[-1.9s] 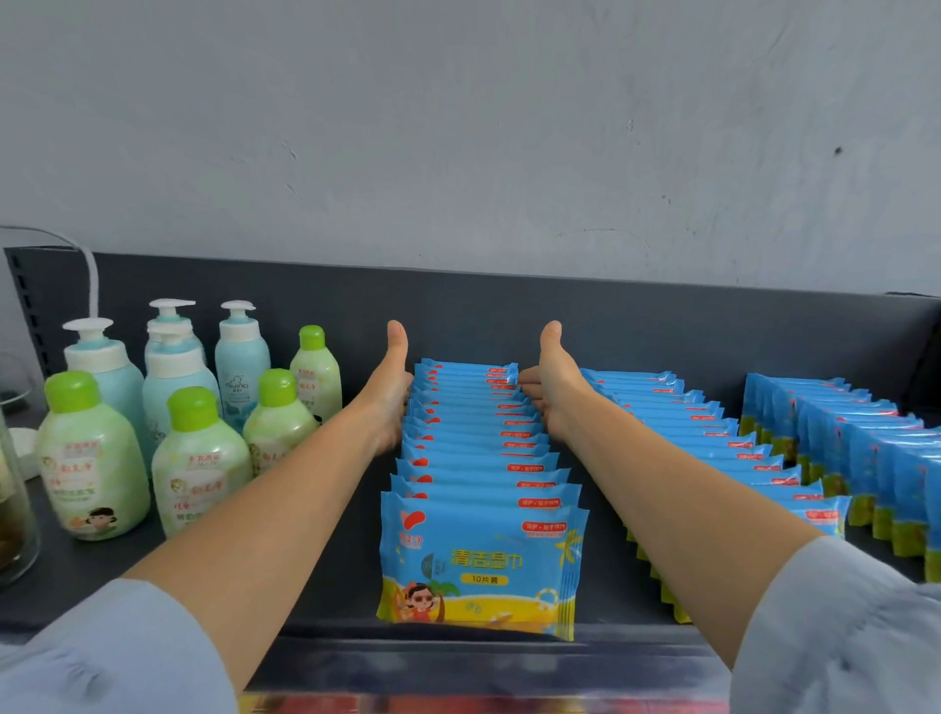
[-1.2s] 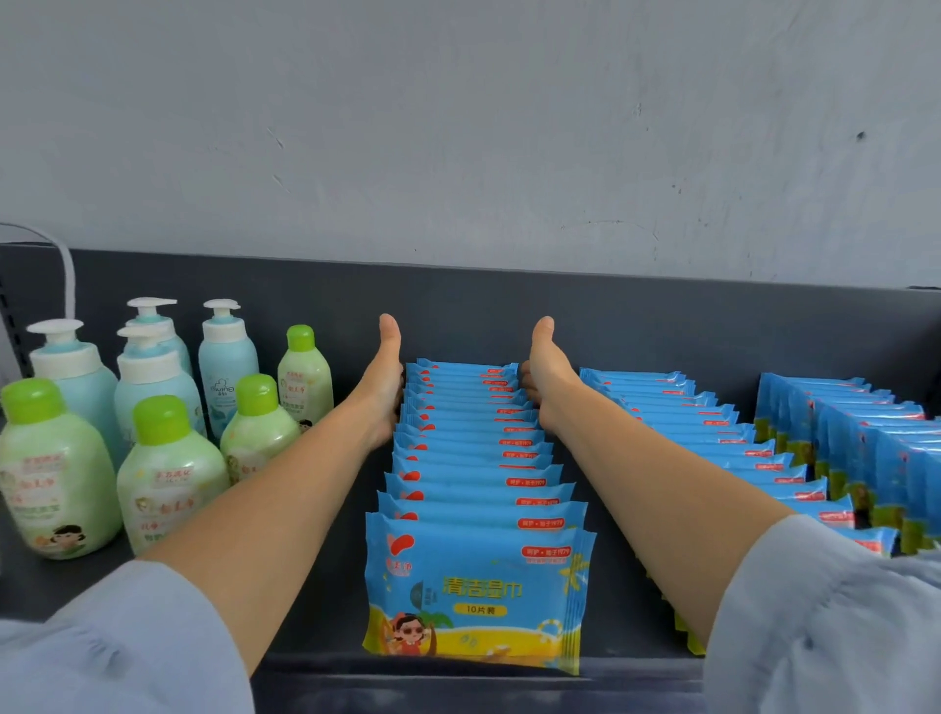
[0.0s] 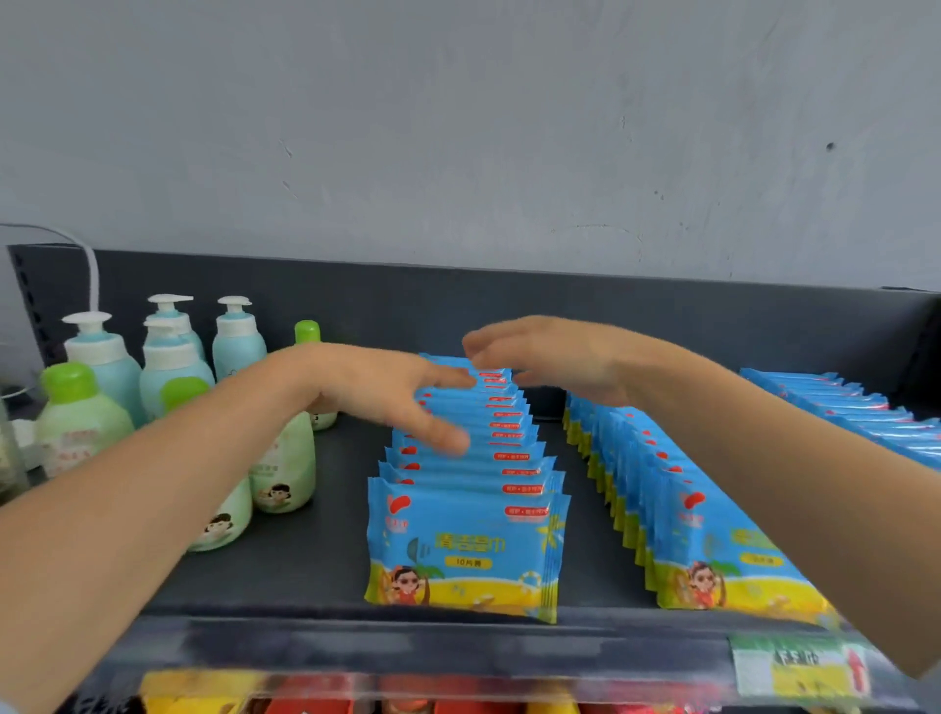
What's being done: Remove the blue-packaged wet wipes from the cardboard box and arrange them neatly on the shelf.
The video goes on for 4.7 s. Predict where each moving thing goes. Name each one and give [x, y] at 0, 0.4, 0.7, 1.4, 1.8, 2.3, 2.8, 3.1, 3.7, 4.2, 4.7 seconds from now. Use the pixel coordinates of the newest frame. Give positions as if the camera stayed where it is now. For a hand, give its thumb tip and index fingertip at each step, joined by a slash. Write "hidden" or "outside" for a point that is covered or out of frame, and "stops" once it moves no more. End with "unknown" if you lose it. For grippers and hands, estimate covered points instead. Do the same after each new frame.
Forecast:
left hand: [467, 447]/[500, 409] [438, 583]/[473, 420] [446, 575]/[472, 421] [547, 525]/[542, 402] [735, 558]/[677, 375] [721, 579]/[629, 450] [738, 546]/[620, 418] [701, 586]/[639, 416] [642, 370]/[702, 440] [616, 351]/[671, 420] [585, 333]/[625, 398]
right hand: [462, 363]/[453, 345] [522, 600]/[468, 429] [512, 579]/[468, 438] [572, 504]/[552, 368] [755, 412]/[757, 378] [765, 582]/[758, 503] [786, 542]/[778, 467] [792, 600]/[757, 428] [807, 395]/[716, 431] [776, 373]/[718, 424] [755, 350]/[683, 397]

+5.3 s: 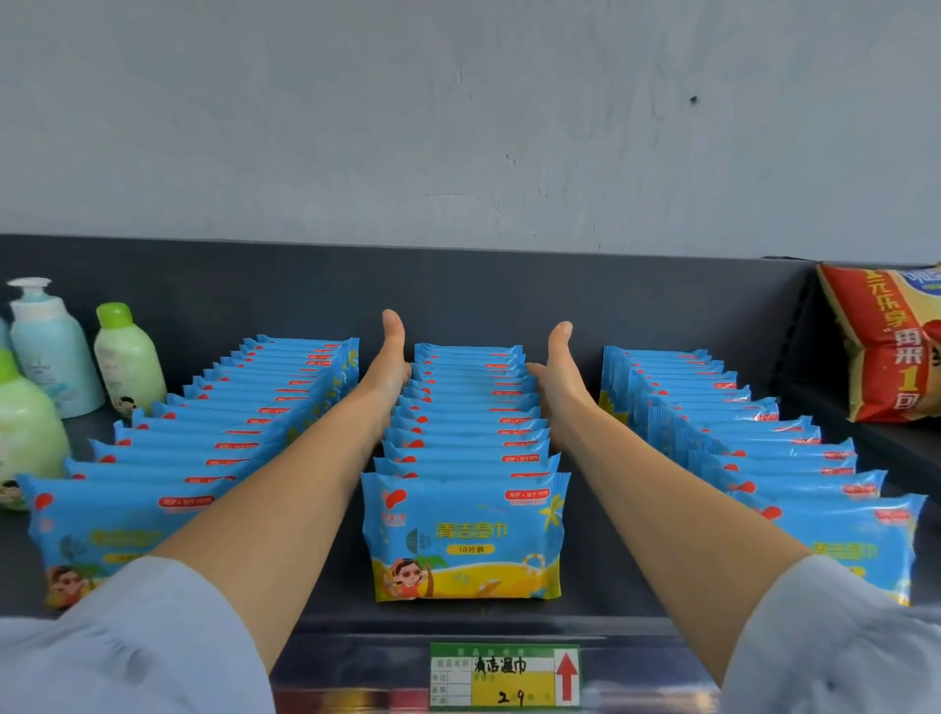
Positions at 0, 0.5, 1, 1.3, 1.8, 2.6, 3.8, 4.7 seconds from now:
left hand: [399, 314]/[450, 386] [400, 313]/[450, 383] [459, 300]/[433, 324] [518, 333]/[488, 304] [780, 544]/[705, 401] [778, 597]/[699, 445] [656, 323]/[631, 389] [635, 310]/[669, 386]
right hand: [558, 327]/[507, 376] [550, 325]/[499, 371] [532, 296]/[533, 320] [558, 301]/[556, 298] [760, 469]/[729, 396] [864, 599]/[853, 430] [860, 342]/[769, 394] [783, 322]/[721, 374]

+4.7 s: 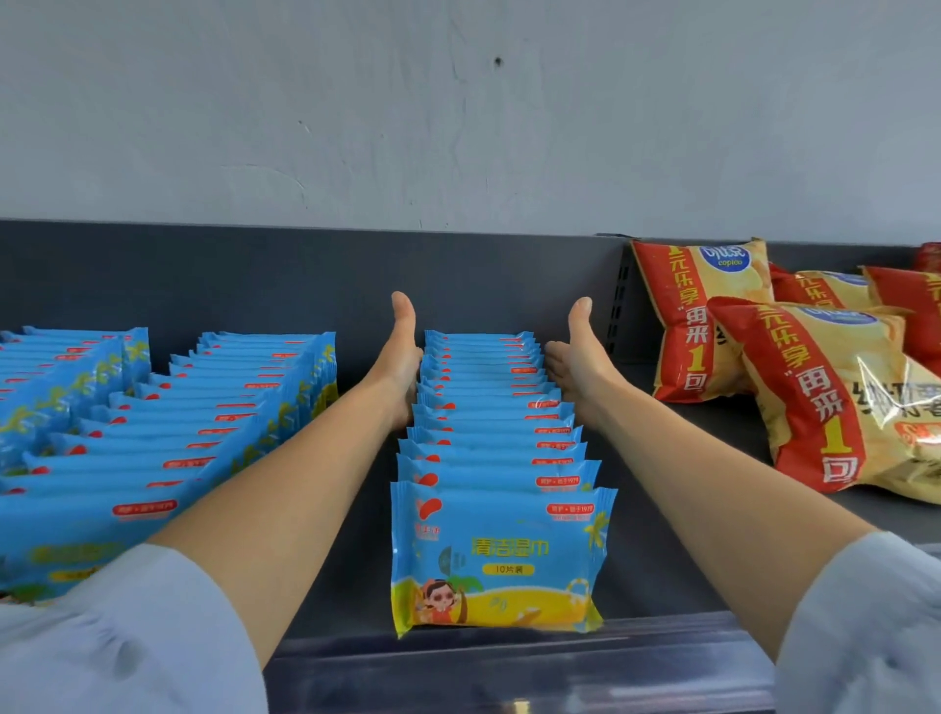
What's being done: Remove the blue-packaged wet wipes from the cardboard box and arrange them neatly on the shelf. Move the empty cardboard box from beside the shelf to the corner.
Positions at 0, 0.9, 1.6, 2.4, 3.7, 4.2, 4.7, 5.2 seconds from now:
left hand: [412, 292]/[474, 373] [469, 603]/[480, 407] [520, 538]/[471, 414] [719, 508]/[651, 444] outside outside outside outside
right hand: [572, 303]/[537, 359] [541, 608]/[511, 431] [502, 557]/[520, 419] [903, 584]/[899, 453] outside outside outside outside

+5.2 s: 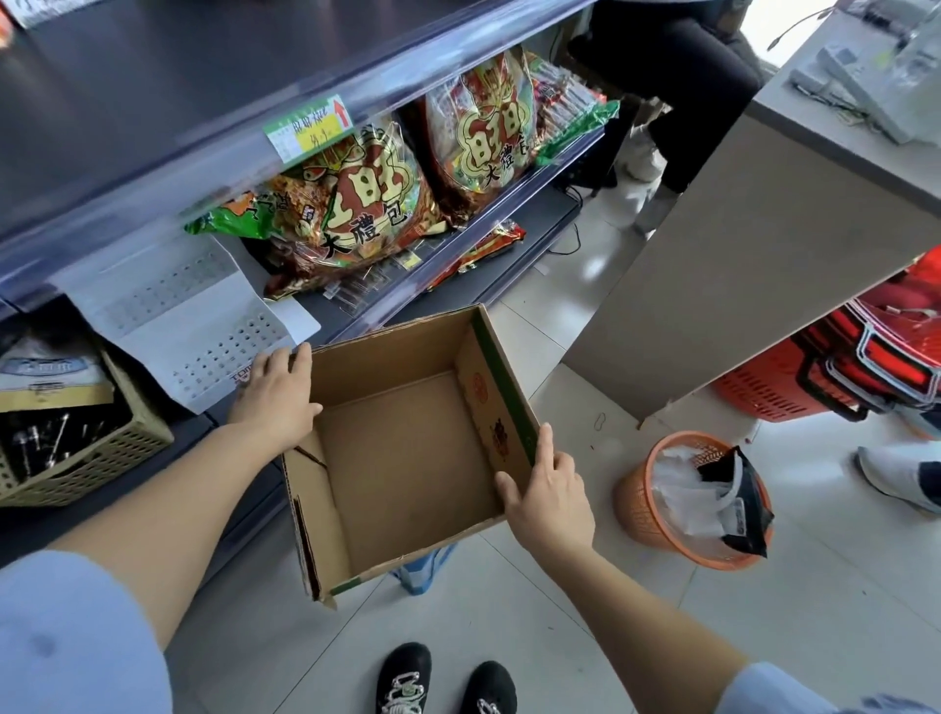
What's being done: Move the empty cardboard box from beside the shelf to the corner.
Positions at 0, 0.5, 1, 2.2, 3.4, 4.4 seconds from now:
open brown cardboard box with green stripe: [410, 453] [425, 459] [604, 437] outside outside outside
left hand: [316, 402]/[298, 342] [338, 400]/[313, 349] [511, 354]/[478, 288] outside outside outside
right hand: [502, 461]/[551, 413] [527, 464]/[566, 417] [747, 460]/[803, 418] outside unknown

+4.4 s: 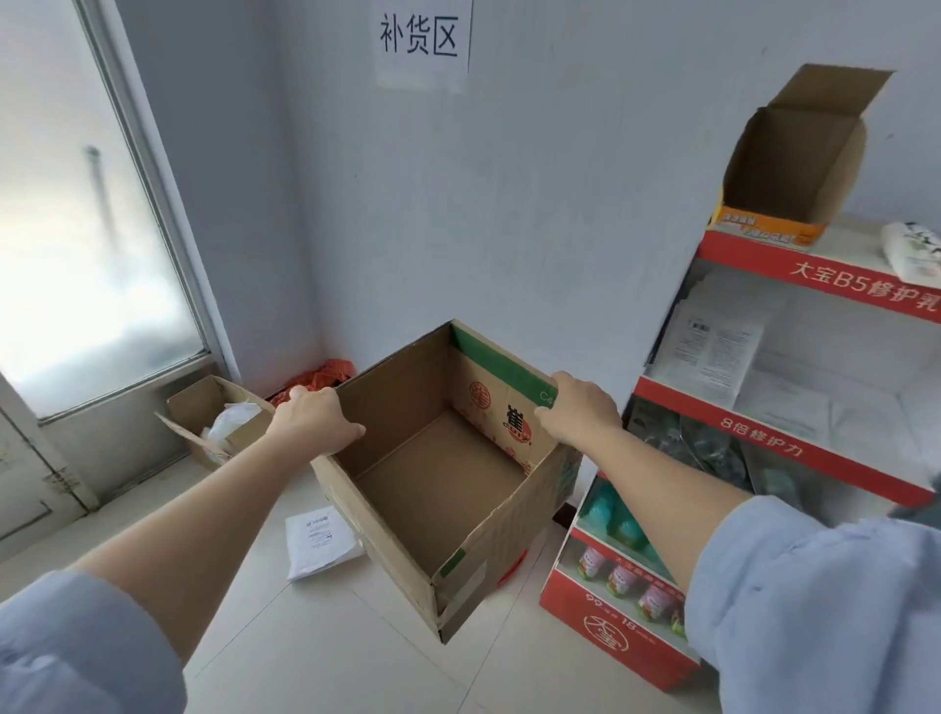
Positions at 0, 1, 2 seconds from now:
open brown cardboard box with green stripe: [445, 474] [451, 384] [465, 415]
left hand: [365, 421]/[332, 408] [406, 367]/[388, 362] [426, 401]/[413, 391]
right hand: [541, 406]/[551, 384] [494, 363]/[504, 353] [501, 408]/[515, 397]

